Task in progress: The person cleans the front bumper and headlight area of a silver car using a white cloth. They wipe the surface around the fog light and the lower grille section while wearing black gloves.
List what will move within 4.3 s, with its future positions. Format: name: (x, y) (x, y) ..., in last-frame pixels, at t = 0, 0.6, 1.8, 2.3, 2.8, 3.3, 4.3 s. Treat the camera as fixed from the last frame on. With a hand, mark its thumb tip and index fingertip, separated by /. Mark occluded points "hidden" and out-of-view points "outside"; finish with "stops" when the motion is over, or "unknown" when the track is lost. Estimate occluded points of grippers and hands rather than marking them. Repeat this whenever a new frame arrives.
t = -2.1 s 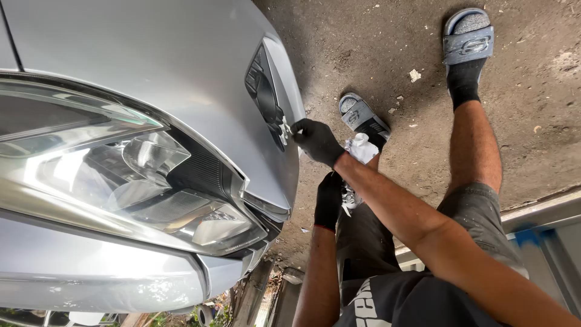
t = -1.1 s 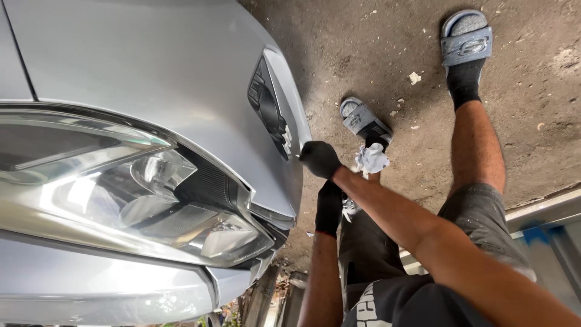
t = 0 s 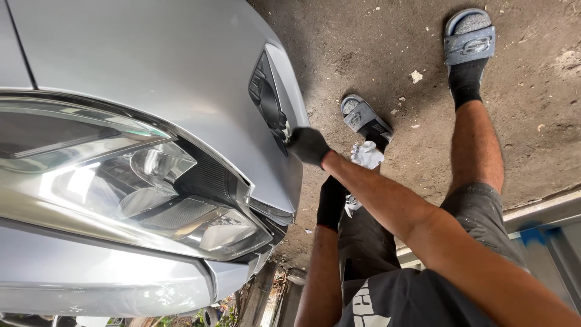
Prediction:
crumpled white cloth: (367, 156) (371, 157) (438, 158) (441, 164) (427, 195) (422, 188) (414, 177)
left hand: (345, 182)/(347, 180) (345, 182)/(349, 182) (431, 166)/(429, 159) (432, 178)/(430, 169) (400, 195)/(408, 188) (421, 249)/(394, 251) (409, 239)/(407, 232)
right hand: (285, 141)/(294, 144) (284, 134)/(286, 133) (425, 150)/(418, 147) (434, 161)/(431, 166) (424, 178)/(428, 178) (407, 160)/(402, 155) (324, 140)/(325, 141)

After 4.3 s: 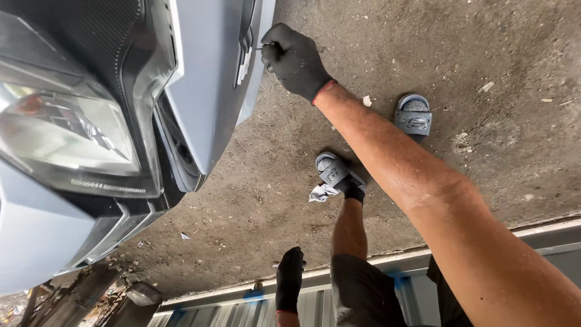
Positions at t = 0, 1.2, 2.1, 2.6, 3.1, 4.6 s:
strip of pale masking tape: (241, 71) (241, 71) (241, 71) (241, 71) (241, 72) (249, 91)
left hand: (300, 254)/(300, 247) (302, 255)/(301, 248) (300, 252)/(297, 247) (302, 246)/(300, 241) (304, 243)/(301, 238) (301, 273)/(303, 269)
right hand: (267, 44)/(268, 45) (255, 62)/(259, 60) (260, 58)/(262, 59) (256, 59)/(260, 62) (261, 60)/(257, 60) (261, 84)/(263, 96)

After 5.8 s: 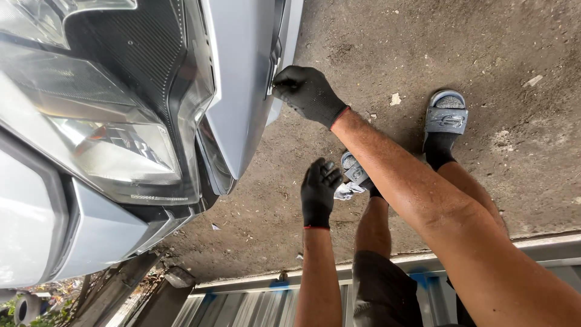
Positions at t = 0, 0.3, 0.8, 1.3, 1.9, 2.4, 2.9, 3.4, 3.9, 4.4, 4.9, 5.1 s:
strip of pale masking tape: (271, 87) (274, 85) hidden hidden (286, 91) (321, 142) hidden hidden hidden hidden hidden hidden
left hand: (311, 166)/(322, 159) (324, 191)/(330, 187) (329, 202)/(335, 198) (330, 207)/(335, 203) (335, 211)/(338, 207) (314, 152)/(324, 140) (335, 127)/(344, 124) (322, 165)/(325, 161) (315, 183)/(319, 180) (313, 186)/(318, 182) (318, 188)/(323, 184) (318, 187)/(322, 183)
right hand: (272, 91)/(275, 85) (281, 80)/(283, 76) (277, 85)/(279, 84) (277, 89)/(276, 90) (291, 86)/(294, 91) (325, 154)/(331, 150) (348, 144)/(346, 132) (294, 75)/(296, 74) (276, 77)/(279, 62) (276, 72)/(279, 68) (280, 68)/(284, 56) (280, 79)/(282, 75)

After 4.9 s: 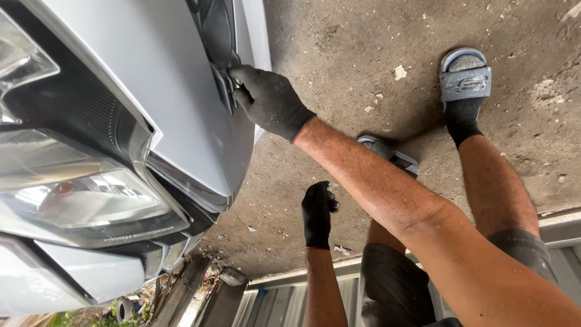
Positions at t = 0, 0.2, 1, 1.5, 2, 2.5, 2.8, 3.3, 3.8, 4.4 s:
left hand: (323, 189)/(327, 183) (323, 188)/(327, 183) (323, 189)/(328, 185) (326, 188)/(330, 185) (326, 186)/(331, 185) (326, 188)/(331, 188) (327, 189)/(326, 181) (327, 189)/(326, 181) (328, 186)/(333, 184) (334, 185)/(339, 184)
right hand: (236, 88)/(235, 77) (241, 98)/(241, 94) (234, 89)/(241, 83) (237, 66)/(240, 64) (233, 88)/(237, 84) (234, 91)/(239, 85) (236, 87)/(239, 81) (240, 87)/(241, 81) (239, 92)/(231, 80) (241, 89)/(242, 84)

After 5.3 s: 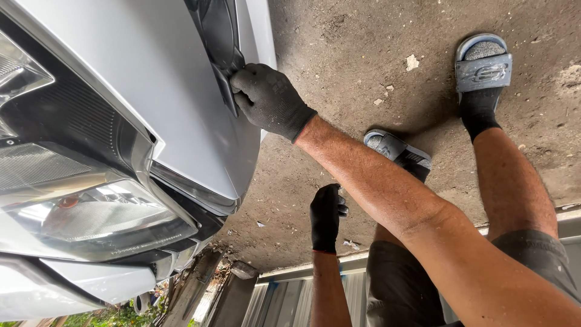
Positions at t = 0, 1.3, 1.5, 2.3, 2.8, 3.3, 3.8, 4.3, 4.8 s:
strip of pale masking tape: hidden (347, 186) (346, 189) hidden hidden (347, 209) stops
left hand: (334, 191)/(339, 186) (342, 189)/(347, 182) (341, 192)/(346, 185) (339, 207)/(344, 200) (340, 208)/(346, 201) (343, 211)/(348, 205) (341, 213)/(347, 208) (346, 210)/(351, 205) (343, 209)/(348, 203)
right hand: (237, 94)/(237, 87) (243, 85)/(243, 93) (245, 80)/(245, 91) (254, 83)/(253, 85) (256, 85)/(254, 88) (250, 86)/(248, 88) (247, 91)/(247, 97) (245, 90)/(243, 92) (248, 85)/(240, 87)

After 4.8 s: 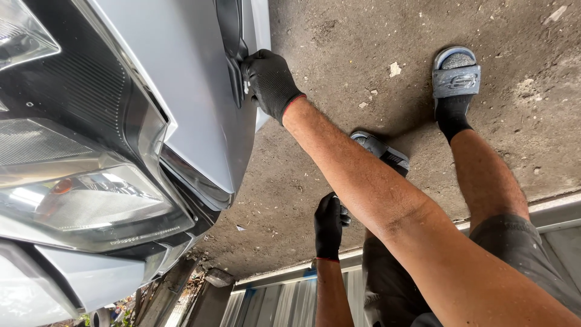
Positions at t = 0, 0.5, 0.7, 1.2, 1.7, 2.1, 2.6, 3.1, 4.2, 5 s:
short piece of pale masking tape: (246, 86) (246, 86) (246, 86) (246, 86) (246, 86) (246, 86) (246, 86) (246, 86) (249, 93) (233, 83)
left hand: (336, 198)/(340, 193) (335, 201)/(338, 195) (335, 201)/(339, 194) (340, 197)/(344, 191) (338, 198)/(342, 193) (338, 200)/(342, 194) (337, 201)/(340, 195) (337, 200)/(340, 194) (332, 193)/(336, 187) (246, 88)/(260, 73)
right hand: (247, 62)/(239, 64) (249, 72)/(248, 74) (247, 66)/(245, 68) (241, 69)/(242, 77) (250, 72)/(250, 74) (247, 63)/(245, 69) (252, 65)/(249, 73) (265, 75)/(263, 82) (261, 88)/(260, 97) (249, 85)/(259, 80)

